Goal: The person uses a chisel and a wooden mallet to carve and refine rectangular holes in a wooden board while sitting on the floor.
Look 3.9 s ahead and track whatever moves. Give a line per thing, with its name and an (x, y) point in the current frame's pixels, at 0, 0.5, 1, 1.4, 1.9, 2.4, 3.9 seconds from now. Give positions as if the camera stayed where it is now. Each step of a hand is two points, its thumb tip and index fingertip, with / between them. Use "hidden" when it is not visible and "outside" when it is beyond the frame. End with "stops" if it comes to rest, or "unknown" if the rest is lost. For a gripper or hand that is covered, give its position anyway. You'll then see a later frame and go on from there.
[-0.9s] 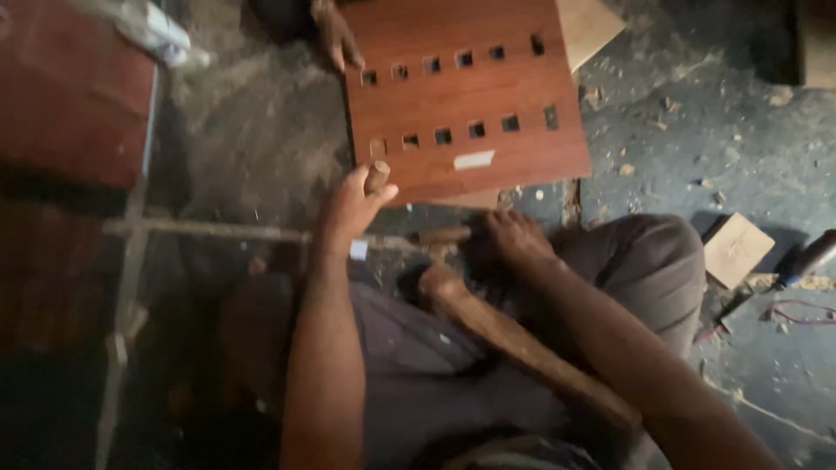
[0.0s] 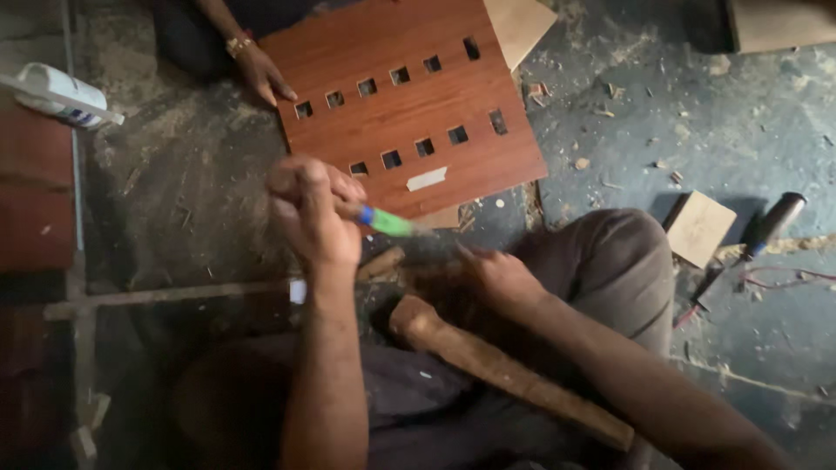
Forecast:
green and blue chisel with wooden handle: (366, 215) (356, 189) (360, 190) (367, 191) (373, 193) (380, 192) (380, 182)
wooden mallet: (503, 369) (499, 380) (501, 378) (504, 379) (505, 381) (506, 378) (514, 224)
left hand: (324, 167)/(328, 176) (358, 157)/(354, 165) (356, 162)/(350, 167) (353, 166)/(356, 177) (365, 170)/(367, 182) (377, 164)/(377, 174) (401, 160)/(390, 172)
right hand: (464, 285)/(455, 260) (516, 424)/(504, 352) (505, 416)/(486, 349) (508, 421)/(485, 358) (504, 422)/(484, 359) (503, 410)/(484, 355) (502, 271)/(497, 238)

